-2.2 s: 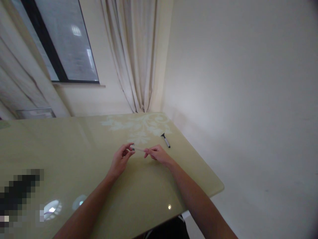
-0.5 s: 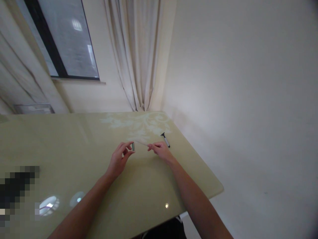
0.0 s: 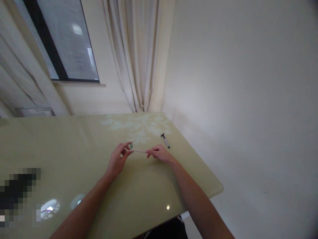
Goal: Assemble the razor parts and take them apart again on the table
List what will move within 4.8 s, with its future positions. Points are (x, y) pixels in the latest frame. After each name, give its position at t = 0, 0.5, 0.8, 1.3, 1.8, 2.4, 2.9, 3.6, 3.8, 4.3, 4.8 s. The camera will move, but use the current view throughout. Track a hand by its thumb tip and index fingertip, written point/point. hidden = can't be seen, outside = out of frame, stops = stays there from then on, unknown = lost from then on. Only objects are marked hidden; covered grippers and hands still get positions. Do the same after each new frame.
green and black razor cartridge: (131, 146) (132, 148) (145, 147) (157, 141) (156, 141) (157, 141) (157, 141) (157, 140) (151, 141) (104, 147) (103, 150)
green and black razor cartridge: (162, 134) (162, 134) (162, 134) (162, 134) (162, 134) (162, 134) (162, 134) (162, 135) (162, 135) (124, 135) (118, 140)
silver and black razor handle: (166, 141) (166, 141) (166, 141) (166, 141) (166, 141) (166, 141) (166, 141) (165, 140) (166, 140) (127, 141) (121, 146)
white toothbrush with dark bristles: (144, 152) (159, 135) (176, 131) (173, 135) (173, 139) stops
left hand: (132, 150)/(132, 144) (132, 151)/(132, 145) (144, 150)/(144, 145) (158, 143)/(156, 139) (158, 144)/(155, 140) (145, 158)/(146, 161) (141, 155)/(140, 159) (158, 143)/(156, 140) (151, 143)/(149, 140) (107, 147)/(104, 146) (107, 152)/(103, 148)
right hand: (146, 149)/(147, 156) (159, 136)/(157, 141) (171, 131)/(169, 133) (174, 137)/(171, 139) (175, 141)/(173, 141) (152, 142)/(150, 142) unknown

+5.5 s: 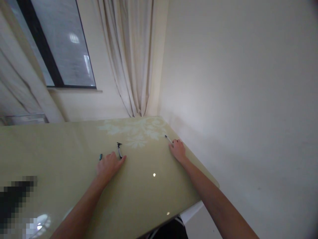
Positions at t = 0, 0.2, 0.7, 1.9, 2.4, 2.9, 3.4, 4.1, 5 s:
green and black razor cartridge: (119, 143) (122, 143) (112, 147) (114, 136) (143, 136) (141, 142) (143, 146) (145, 145) (155, 143)
silver and black razor handle: (120, 152) (121, 152) (113, 155) (115, 146) (144, 148) (146, 146) (150, 151) (150, 151) (166, 140)
white toothbrush with dark bristles: (171, 143) (160, 141) (124, 149) (131, 148) stops
left hand: (125, 155)/(116, 161) (123, 156)/(119, 160) (115, 160)/(112, 166) (117, 153)/(116, 160) (134, 155)/(133, 160) (142, 146)/(142, 139) (145, 152)/(146, 145) (144, 152)/(145, 144) (158, 149)/(155, 142)
right hand: (172, 144)/(173, 143) (161, 144)/(161, 144) (126, 152)/(127, 151) (140, 147)/(140, 154) (141, 146)/(142, 150) (145, 148)/(143, 150) (147, 147)/(145, 155) (148, 147)/(145, 155) (170, 130)/(164, 139)

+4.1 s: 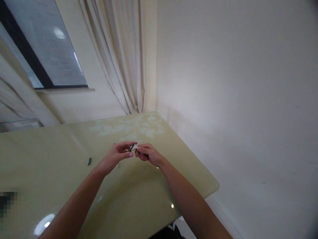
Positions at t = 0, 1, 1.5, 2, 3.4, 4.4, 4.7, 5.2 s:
green and black razor cartridge: (89, 161) (89, 161) (90, 160) (90, 160) (126, 157) (121, 151) (121, 153) (121, 154)
green and black razor cartridge: (132, 147) (149, 142) stops
silver and black razor handle: (141, 152) (160, 138) (150, 143) (144, 150) (137, 156) (133, 153) stops
left hand: (134, 154)/(136, 145) (154, 147)/(151, 140) (101, 155)/(100, 152) (94, 160)/(93, 156) (128, 153)/(129, 158) (124, 155)/(126, 147) (126, 156)/(127, 147) (127, 158)/(127, 149)
right hand: (138, 148)/(137, 156) (164, 127)/(158, 136) (150, 132)/(145, 143) (139, 140)/(139, 151) (131, 157)/(129, 154) (131, 151)/(128, 159) (130, 153)/(133, 162) (130, 153)/(134, 162)

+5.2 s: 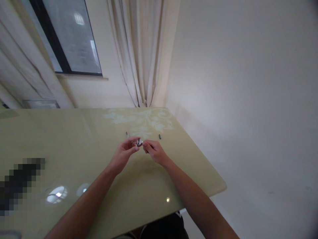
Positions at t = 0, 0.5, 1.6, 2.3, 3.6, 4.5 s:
green and black razor cartridge: (138, 142) (138, 141) (138, 143) (138, 142) (161, 123) (163, 131)
silver and black razor handle: (146, 145) (146, 145) (147, 145) (147, 144) (166, 131) (166, 136)
white toothbrush with dark bristles: (127, 137) (127, 137) (127, 137) (127, 137) (127, 137) (130, 145)
left hand: (140, 147)/(139, 139) (139, 146)/(139, 138) (141, 148)/(140, 139) (140, 146)/(140, 138) (134, 144)/(128, 148) (129, 147)/(126, 154)
right hand: (143, 143)/(145, 152) (144, 142)/(144, 152) (142, 144)/(145, 153) (142, 143)/(144, 151) (164, 130)/(162, 133) (165, 135)/(166, 137)

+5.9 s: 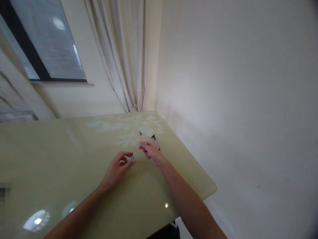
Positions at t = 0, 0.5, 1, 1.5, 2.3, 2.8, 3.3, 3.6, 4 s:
green and black razor cartridge: (133, 157) (127, 158) (129, 160) (130, 160) (121, 153) stops
white toothbrush with dark bristles: (146, 143) (127, 154) (129, 152) (128, 154) (124, 159) stops
left hand: (135, 158)/(133, 154) (130, 161)/(126, 155) (130, 162)/(128, 160) (129, 162)/(130, 154) (122, 157)/(121, 149) stops
right hand: (140, 141)/(141, 148) (127, 156)/(130, 159) (129, 155)/(133, 157) (127, 156)/(128, 159) (130, 155)/(138, 164) stops

